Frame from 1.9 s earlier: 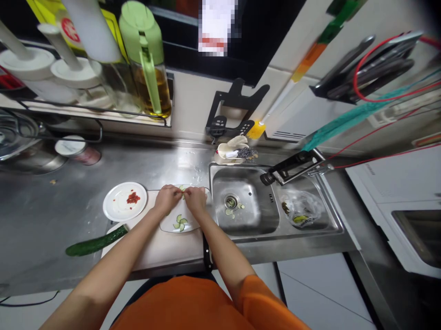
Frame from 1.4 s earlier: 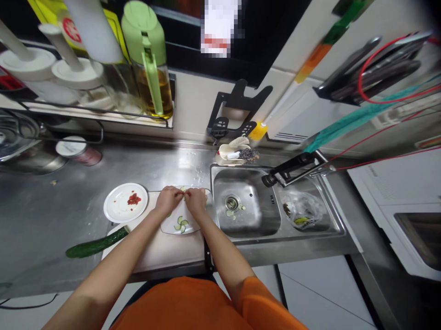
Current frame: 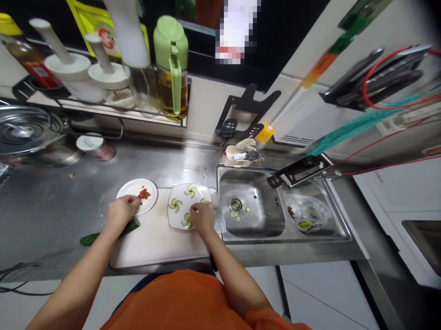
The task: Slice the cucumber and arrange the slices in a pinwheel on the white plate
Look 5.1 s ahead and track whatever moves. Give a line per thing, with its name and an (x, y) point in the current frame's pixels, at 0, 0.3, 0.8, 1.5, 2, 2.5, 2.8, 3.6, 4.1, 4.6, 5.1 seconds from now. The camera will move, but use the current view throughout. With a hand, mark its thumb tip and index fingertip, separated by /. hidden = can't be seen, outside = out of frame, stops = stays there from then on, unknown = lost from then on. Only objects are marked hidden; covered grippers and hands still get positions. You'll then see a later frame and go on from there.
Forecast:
small red garnish piece: hidden (139, 199) (192, 206) (204, 203) stops
left hand: (140, 199)/(138, 202) (137, 200)/(136, 203) (190, 206)/(190, 207) (203, 205)/(204, 206) (204, 205)/(205, 206) (204, 205)/(204, 205) (203, 205)/(203, 205) (204, 204)/(205, 206) (201, 204)/(203, 203) (174, 203)/(175, 201) (138, 200)/(137, 200)
right hand: (193, 209)/(190, 209) (194, 210)/(191, 210) (207, 213)/(204, 212) (207, 208)/(205, 208) (207, 209)/(204, 207) (207, 209)/(204, 207) (207, 209)/(204, 207) (208, 209)/(204, 207) (207, 210)/(204, 208) (207, 211)/(204, 210) (205, 217)/(201, 216)

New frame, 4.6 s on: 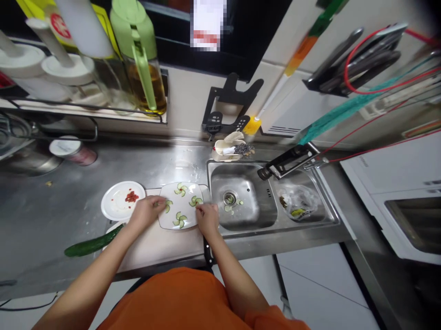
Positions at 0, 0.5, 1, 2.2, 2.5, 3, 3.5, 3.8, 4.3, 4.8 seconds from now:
small red garnish piece: hidden hidden (127, 201) (179, 220) stops
left hand: (163, 203)/(165, 201) (126, 203)/(124, 203) (125, 202)/(124, 205) (177, 221)/(176, 225) (177, 221)/(177, 224) (177, 222)/(177, 224) (174, 221)/(174, 224) (164, 220)/(164, 222) (160, 223)/(156, 216) (164, 222)/(163, 217)
right hand: (199, 208)/(195, 208) (196, 214)/(193, 213) (196, 216)/(193, 216) (184, 225)/(180, 220) (184, 224)/(180, 220) (184, 224)/(180, 219) (185, 223)/(182, 220) (191, 223)/(189, 221) (207, 218)/(204, 213) (205, 219)/(201, 213)

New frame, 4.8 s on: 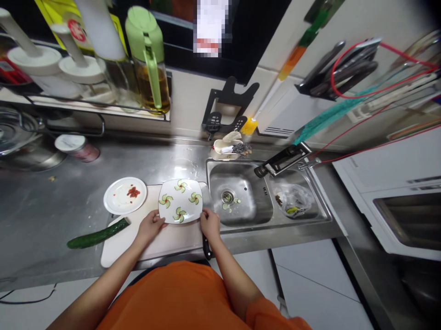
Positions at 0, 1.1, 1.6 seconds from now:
right hand: (204, 214)/(201, 209) (202, 213)/(199, 210) (195, 213)/(195, 205)

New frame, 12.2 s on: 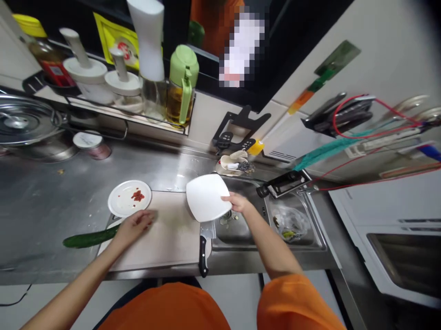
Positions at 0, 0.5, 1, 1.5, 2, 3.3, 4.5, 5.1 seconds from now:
white square plate: (207, 197) (183, 177) stops
green cucumber: (94, 238) (94, 238) (94, 238) (94, 238) (99, 236) (154, 233) stops
black-handled kitchen knife: (205, 240) (205, 240) (205, 240) (205, 240) (203, 236) (189, 222) (191, 228) (191, 225)
left hand: (153, 214)/(153, 212) (167, 188)/(166, 184) (167, 188)/(166, 184) (157, 197)/(154, 193) (118, 237)/(118, 225) (176, 227)/(178, 220) stops
right hand: (220, 199)/(218, 193) (192, 183)/(193, 179) (191, 186)/(195, 187) (197, 197)/(203, 199) (201, 245)/(202, 240) (196, 236)/(192, 234) (206, 242)/(197, 239) (203, 237)/(196, 238)

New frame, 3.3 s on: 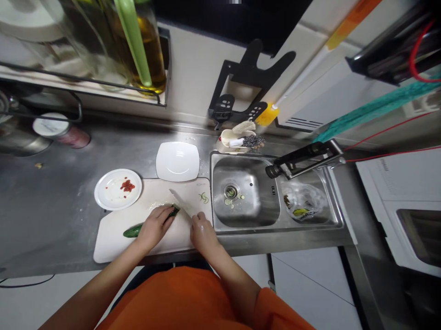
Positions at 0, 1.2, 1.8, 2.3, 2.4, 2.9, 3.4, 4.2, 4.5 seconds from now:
black-handled kitchen knife: (187, 210) (188, 219) (187, 215) (182, 210) (182, 211) (189, 218) (189, 220) (183, 211) (184, 212)
right hand: (196, 225)/(192, 222) (205, 233)/(197, 229) (202, 228)/(194, 228) (195, 223)/(189, 221) (194, 223)/(188, 220) (204, 232)/(197, 232) (205, 234)/(198, 235) (195, 224)/(189, 223) (195, 225)/(190, 222)

